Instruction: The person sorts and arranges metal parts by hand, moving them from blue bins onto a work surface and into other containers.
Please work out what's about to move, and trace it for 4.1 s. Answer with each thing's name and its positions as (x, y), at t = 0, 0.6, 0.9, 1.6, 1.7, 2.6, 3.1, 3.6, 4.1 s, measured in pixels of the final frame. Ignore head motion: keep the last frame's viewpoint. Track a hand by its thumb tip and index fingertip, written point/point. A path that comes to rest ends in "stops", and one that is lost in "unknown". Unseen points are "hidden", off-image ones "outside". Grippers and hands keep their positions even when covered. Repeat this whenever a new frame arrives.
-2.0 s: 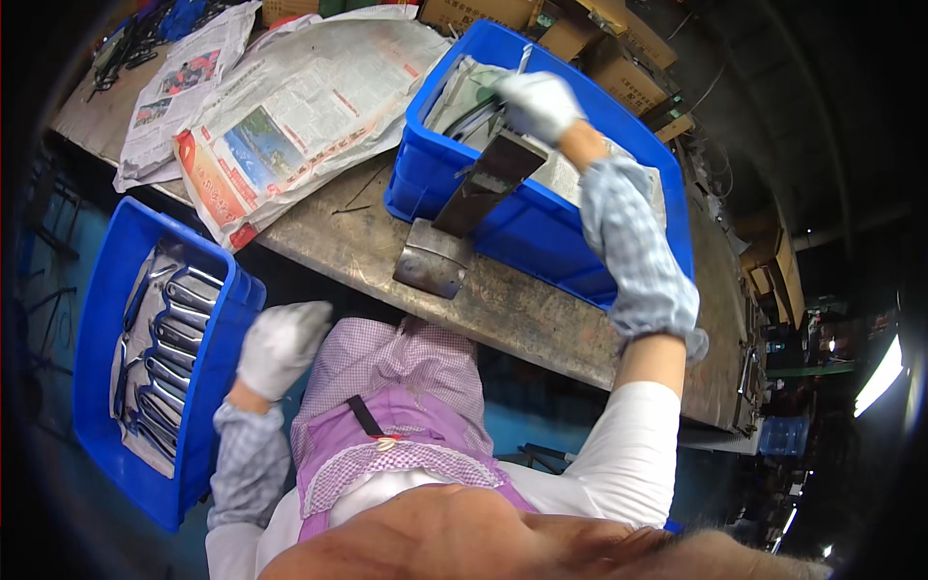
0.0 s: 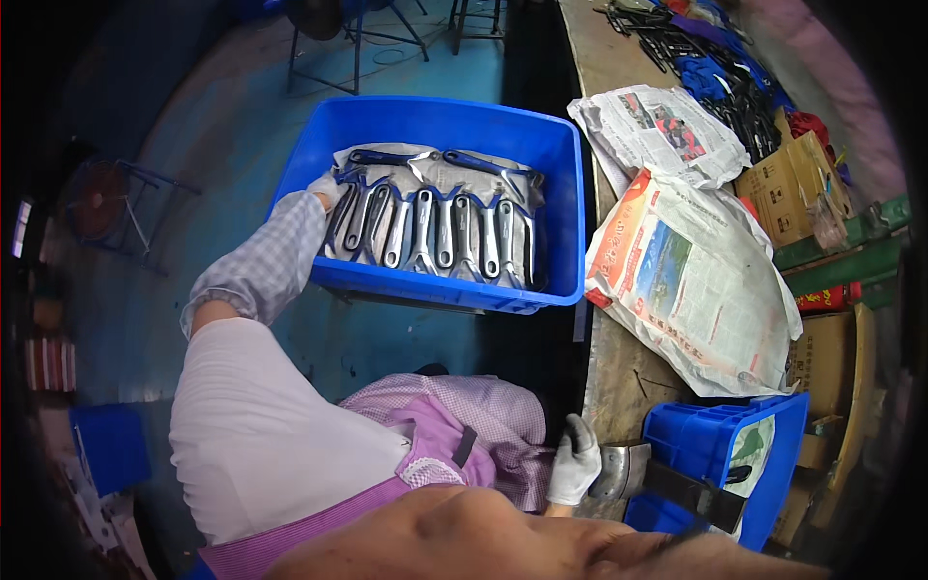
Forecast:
newspaper sheet with red border and blue photo: (696, 283) (715, 304) (730, 290) (464, 197) (463, 200) (434, 172) (473, 220) (461, 213) (461, 213)
forked metal pan handle: (737, 474) (737, 474) (737, 474) (737, 474) (737, 474) (737, 474) (723, 485) outside (655, 513)
left hand: (344, 184)/(330, 168) (596, 311)/(632, 281) (627, 247)/(652, 254) (335, 252)/(347, 235) (345, 257)/(360, 234) (541, 185)/(555, 166) (548, 202)/(547, 186) (606, 527)/(629, 545) (590, 445)/(589, 438)
right hand: (572, 434)/(576, 419) (608, 462)/(615, 452) (619, 453)/(627, 442) (489, 262)/(484, 238) (484, 274)/(483, 244) (508, 318)/(520, 290) (732, 492)/(733, 481) outside (633, 485)/(637, 484)

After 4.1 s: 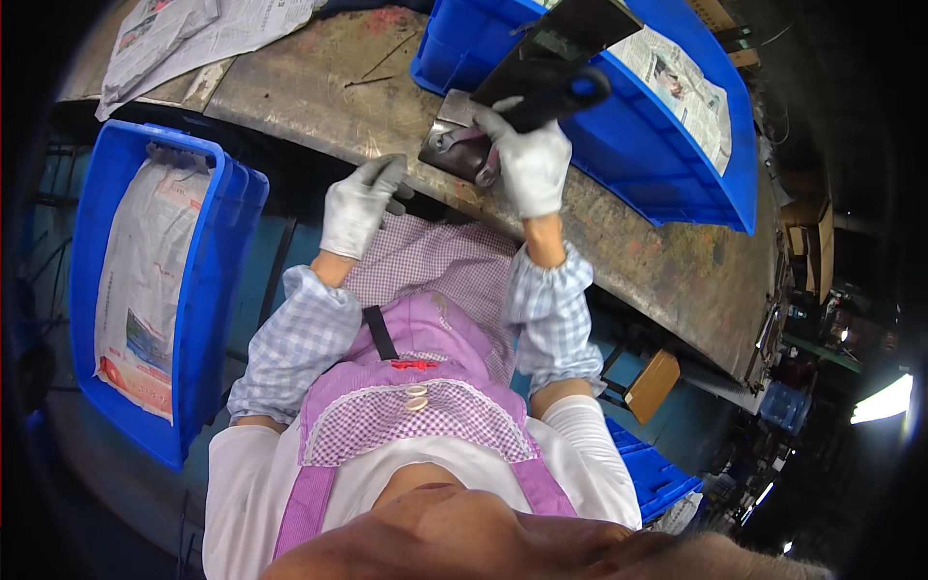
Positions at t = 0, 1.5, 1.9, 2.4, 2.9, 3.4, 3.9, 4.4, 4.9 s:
newspaper sheet with green print: (660, 72) (660, 72) (660, 72) (623, 46) (682, 7) hidden outside outside outside
forked metal pan handle: (525, 116) (97, 343) (116, 360) (118, 336) stops
forked metal pan handle: hidden hidden hidden hidden hidden outside outside (526, 116) (500, 88)
left hand: (404, 170)/(404, 166) (118, 318)/(105, 299) (126, 342)/(121, 340) (153, 246)/(149, 244) unknown
right hand: (480, 129)/(484, 124) (410, 189)/(386, 174) (718, 76)/(703, 63) (632, 121)/(636, 122) outside outside outside (496, 123)/(503, 113) (473, 183)/(495, 166)

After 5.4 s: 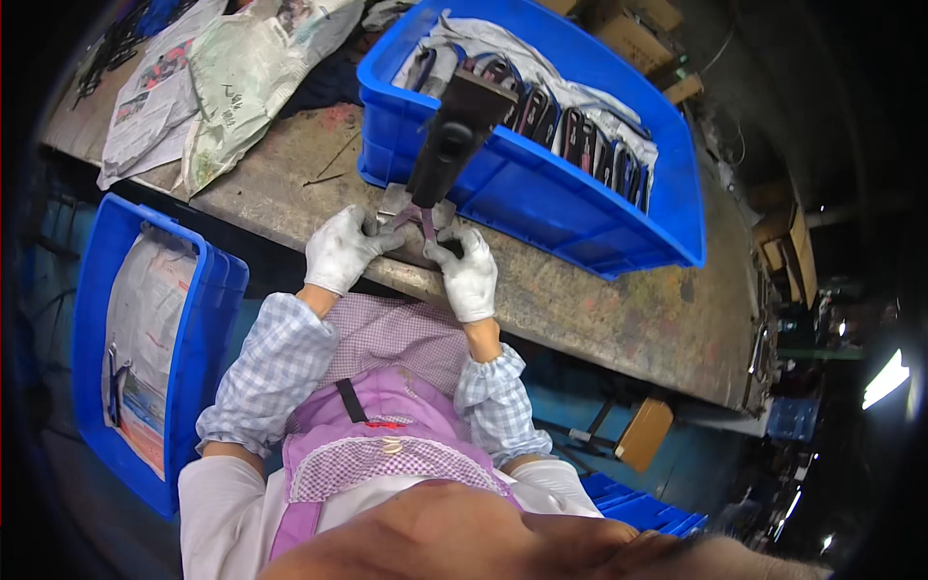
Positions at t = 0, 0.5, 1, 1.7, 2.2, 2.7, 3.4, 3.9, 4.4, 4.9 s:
forked metal pan handle: (435, 174) (218, 301) (107, 301) (123, 292) stops
forked metal pan handle: hidden hidden (568, 73) (649, 121) (471, 310) (453, 180) (441, 173) (229, 314) (190, 268) (182, 257)
left hand: (402, 240)/(362, 239) (237, 304)/(240, 276) (132, 285)/(124, 270) (294, 240)/(306, 220) (428, 300)/(445, 278) (370, 239)/(368, 227) (405, 235)/(371, 235) (234, 304)/(244, 326) (187, 277)/(181, 293) (241, 236)/(237, 244)
right hand: (428, 250)/(444, 234) (303, 281)/(274, 276) (490, 264)/(478, 250) (634, 123)/(645, 115) (466, 293)/(463, 276) (414, 207)/(424, 198) (435, 250)/(449, 235) (336, 268)/(316, 254) (565, 145)/(551, 131) (556, 129)/(543, 125)

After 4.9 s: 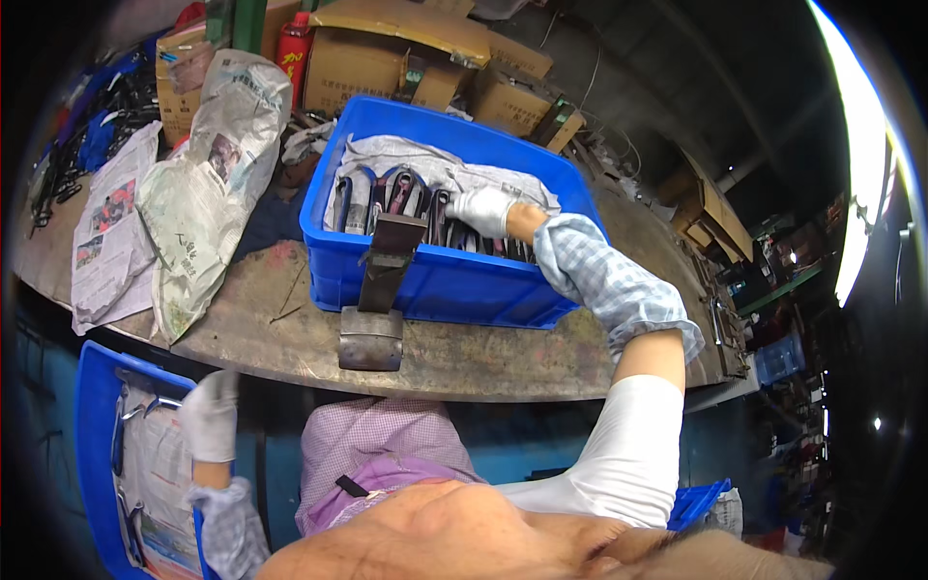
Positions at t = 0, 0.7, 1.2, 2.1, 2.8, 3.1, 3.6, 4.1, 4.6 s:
forked metal pan handle: (461, 217) (473, 335) (391, 285) (314, 446) (167, 417) stops
forked metal pan handle: hidden hidden hidden hidden (506, 233) (515, 203) (406, 304) (389, 289) (381, 296)
left hand: (230, 375)/(226, 382) (406, 378)/(409, 374) (356, 353)/(338, 347) (330, 416)/(330, 402) (167, 409)/(156, 391) (196, 396)/(186, 376) (339, 387)/(339, 364) (365, 345)/(341, 346) (367, 352)/(338, 357)
right hand: (469, 217)/(458, 216) (438, 342)/(435, 329) (391, 322)/(396, 303) (330, 393)/(311, 395) (495, 241)/(518, 234) (517, 209)/(518, 218) (395, 321)/(403, 317) (398, 325)/(400, 311) (397, 367)/(407, 349)

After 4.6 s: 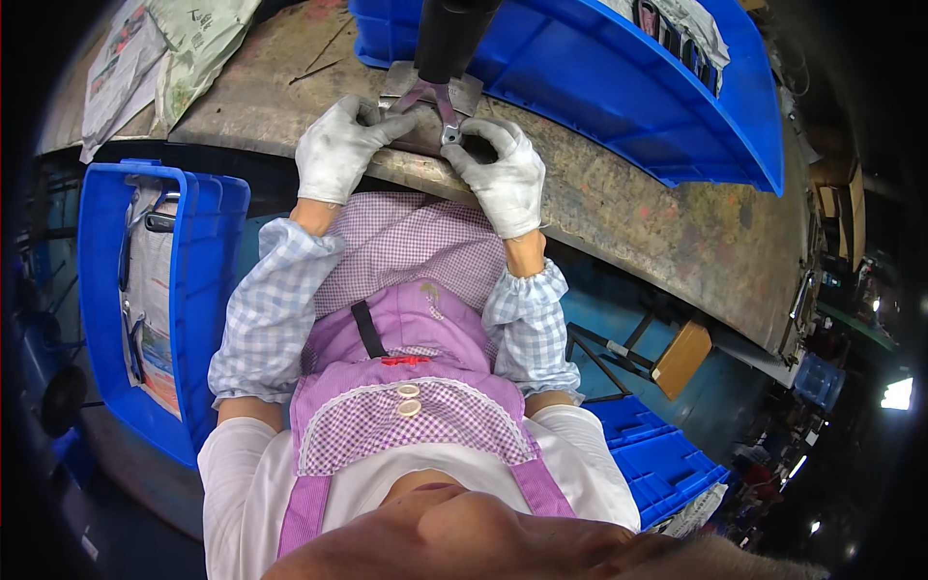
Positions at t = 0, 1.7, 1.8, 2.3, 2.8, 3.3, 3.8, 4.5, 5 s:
forked metal pan handle: (442, 51) (164, 246) stops
forked metal pan handle: hidden outside outside (663, 115) (455, 46) (451, 43) (323, 231) (169, 254) (161, 269)
forked metal pan handle: outside outside outside outside outside outside outside outside (737, 7)
left hand: (410, 127)/(369, 130) (209, 170)/(205, 179) (222, 163)/(218, 172) (354, 165)/(364, 148) (365, 129)/(362, 120) (413, 123)/(376, 121) (326, 180)/(359, 172) (175, 259)/(162, 238) (275, 174)/(270, 153)
right hand: (446, 153)/(467, 131) outside outside (549, 126)/(578, 60) (423, 74)/(440, 60) (467, 118)/(484, 99) (338, 168)/(307, 161) outside outside

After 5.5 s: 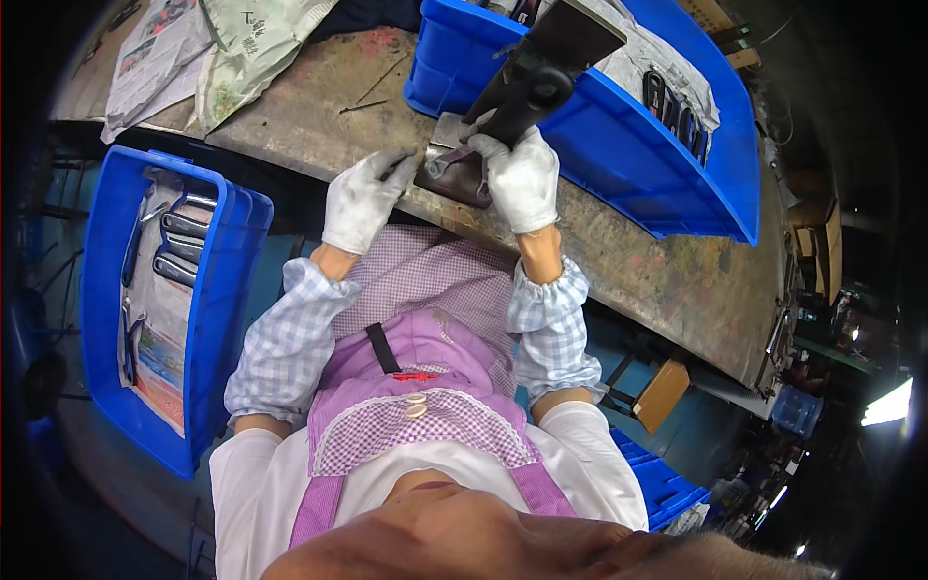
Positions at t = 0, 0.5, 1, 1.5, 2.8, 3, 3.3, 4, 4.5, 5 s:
forked metal pan handle: (510, 116) (492, 104) (348, 260) (167, 317) (174, 294) stops
forked metal pan handle: (545, 16) (545, 16) (545, 16) (545, 16) (504, 155) (521, 127) (488, 106) (448, 195) (179, 315) (178, 313)
left hand: (397, 181)/(416, 158) (454, 169)/(409, 166) (359, 226)/(365, 243) (172, 302)/(160, 305) (439, 208)/(438, 201) (396, 183)/(397, 181) (443, 173)/(415, 168) (408, 200)/(421, 199) (189, 313)/(193, 294) (177, 280)/(166, 260)
right hand: (480, 139)/(481, 129) (475, 201)/(496, 179) (369, 186)/(343, 182) (465, 220)/(447, 205) (469, 181)/(478, 168) (488, 139)/(501, 131) (505, 164)/(515, 146) (429, 177)/(412, 165) (456, 226)/(434, 217) outside

